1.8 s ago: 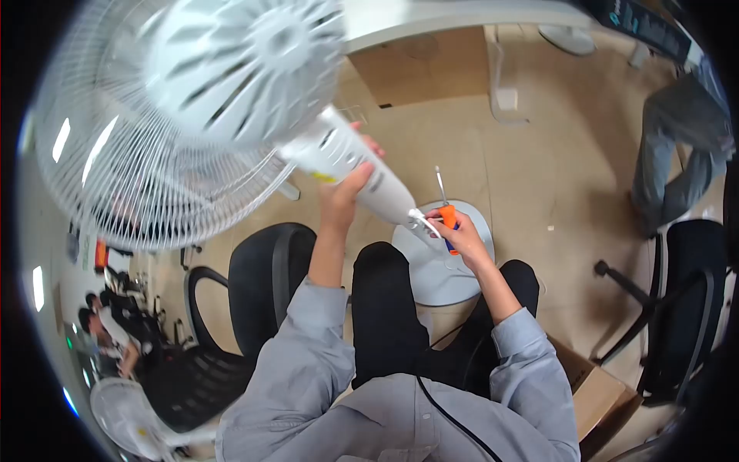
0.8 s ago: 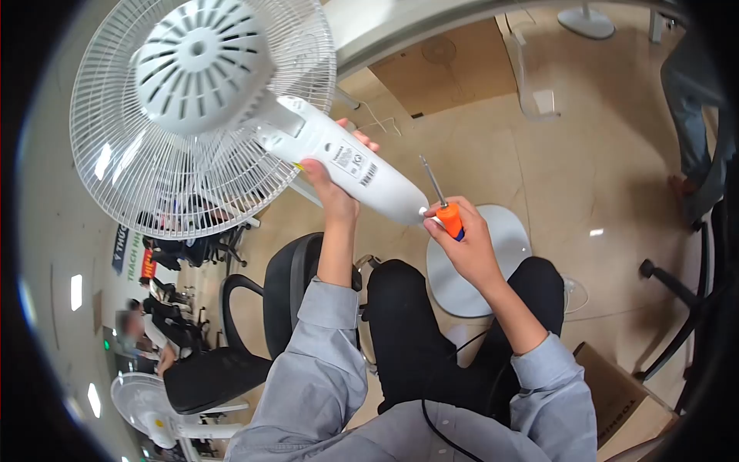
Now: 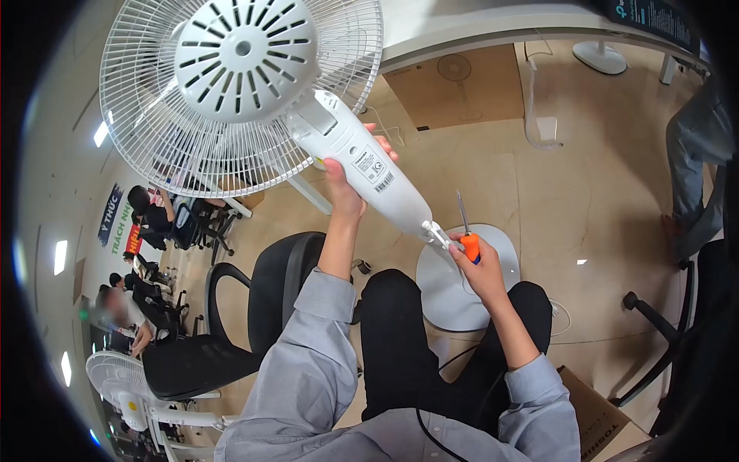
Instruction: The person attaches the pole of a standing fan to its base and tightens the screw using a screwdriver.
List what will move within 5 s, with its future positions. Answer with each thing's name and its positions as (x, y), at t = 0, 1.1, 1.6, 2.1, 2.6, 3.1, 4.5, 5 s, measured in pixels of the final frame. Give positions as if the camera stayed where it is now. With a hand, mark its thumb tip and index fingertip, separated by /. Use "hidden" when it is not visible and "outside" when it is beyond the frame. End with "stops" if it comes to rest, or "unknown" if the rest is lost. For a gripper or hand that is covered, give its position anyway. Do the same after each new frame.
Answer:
orange and blue screwdriver: (470, 243) (486, 241) (458, 225) (470, 235) (462, 237) stops
left hand: (318, 164)/(373, 126) (324, 164)/(371, 124) (329, 164)/(373, 125) (329, 166)/(373, 125) (331, 165)/(373, 126) (334, 161)/(374, 126) stops
right hand: (453, 248)/(454, 240) (467, 246)/(466, 249) (438, 230)/(439, 230) (454, 235)/(455, 240) (442, 239)/(445, 246) (441, 250)/(453, 245) (446, 238)/(443, 248) (450, 237)/(443, 251)

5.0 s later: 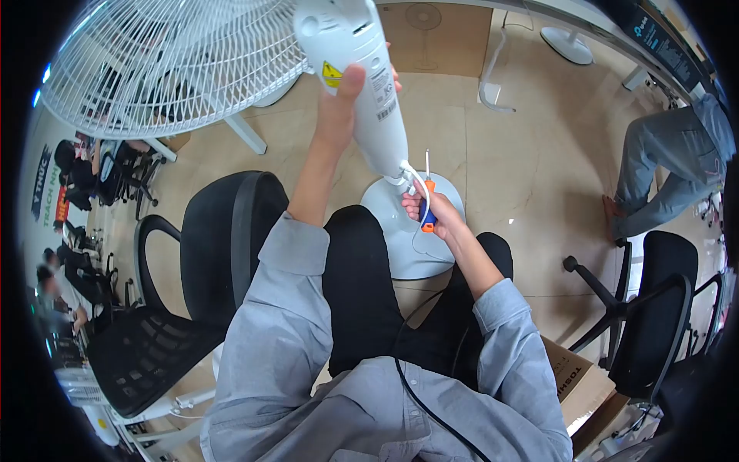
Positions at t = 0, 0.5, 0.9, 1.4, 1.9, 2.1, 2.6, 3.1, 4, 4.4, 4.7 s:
orange and blue screwdriver: (428, 188) (432, 186) (433, 183) (435, 185) (434, 189) (436, 192) (430, 189) (441, 190) (439, 203) stops
left hand: (348, 68)/(382, 48) (351, 67)/(381, 46) (355, 67)/(381, 47) (355, 67)/(382, 47) (348, 67)/(380, 46) (349, 66)/(380, 45) (349, 66)/(379, 46) (349, 66)/(378, 45) (347, 64)/(379, 45) (350, 65)/(377, 43) (384, 84)/(335, 45)
right hand: (416, 181)/(405, 195) (412, 187)/(414, 189) (408, 187)/(422, 189) (411, 188)/(418, 189) (412, 190)/(419, 192) (415, 196)/(420, 196) (414, 188)/(413, 195) (431, 190)/(430, 197) (440, 205)/(436, 211) (437, 207)/(441, 204) (438, 208)/(443, 199)

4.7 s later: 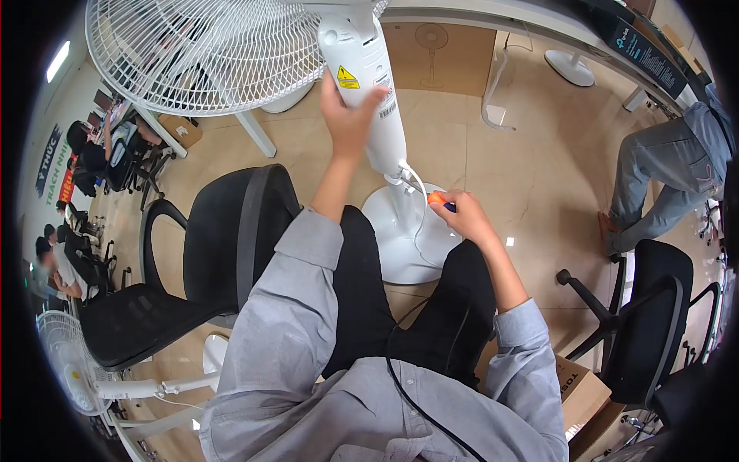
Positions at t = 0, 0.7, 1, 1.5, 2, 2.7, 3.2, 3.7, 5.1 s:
left hand: (388, 86)/(350, 54) (407, 152)/(388, 135) (409, 153)/(388, 134) (406, 151)/(385, 132) (412, 150)/(373, 130) stops
right hand: (433, 205)/(437, 199) (441, 205)/(438, 199) (442, 209)/(438, 200) (437, 211)/(439, 195) (440, 198)/(439, 202) (438, 207)/(441, 205) (459, 200)/(458, 197) (465, 206)/(457, 201) (437, 219)/(439, 202)

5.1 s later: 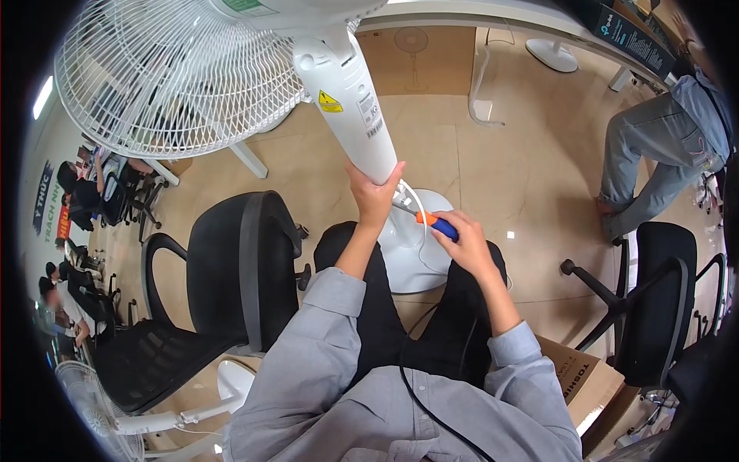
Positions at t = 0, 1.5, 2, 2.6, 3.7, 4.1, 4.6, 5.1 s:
right hand: (436, 230)/(436, 213) (458, 216)/(443, 215) (452, 209)/(445, 215) (454, 208)/(447, 212) (441, 219)/(444, 214) (441, 213)/(437, 212) (444, 221)/(443, 203) (448, 210)/(439, 224)

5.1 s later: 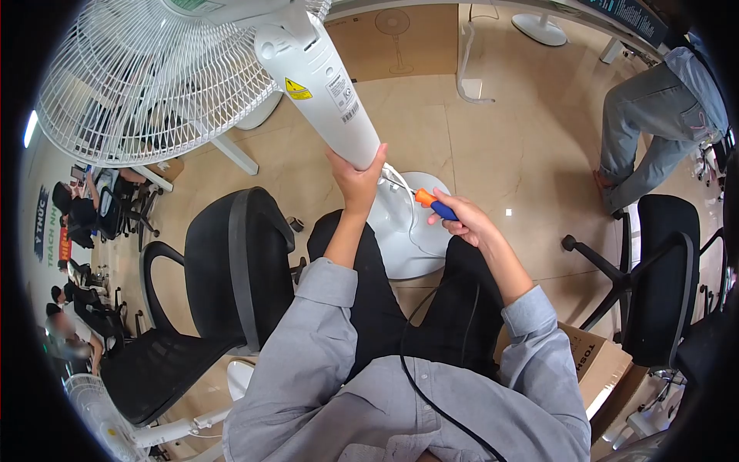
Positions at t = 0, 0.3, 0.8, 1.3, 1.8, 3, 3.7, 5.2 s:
right hand: (438, 191)/(430, 207) (432, 186)/(436, 205) (434, 187)/(433, 200) (424, 207)/(430, 197) (429, 190)/(421, 203) (430, 197)/(417, 203) (428, 209)/(426, 194) (424, 213)/(420, 218)

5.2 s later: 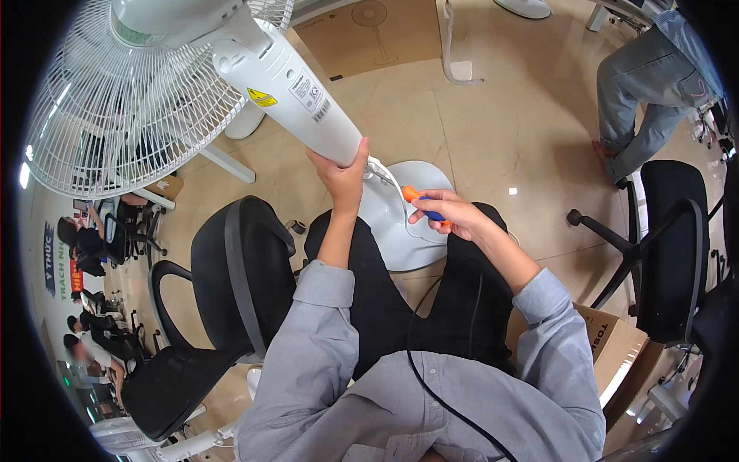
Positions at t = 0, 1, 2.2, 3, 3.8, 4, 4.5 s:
right hand: (415, 203)/(412, 209) (425, 196)/(419, 184) (416, 195)/(411, 182) (414, 195)/(412, 184) (409, 192)/(410, 193) (409, 199)/(412, 183) (417, 199)/(415, 189)

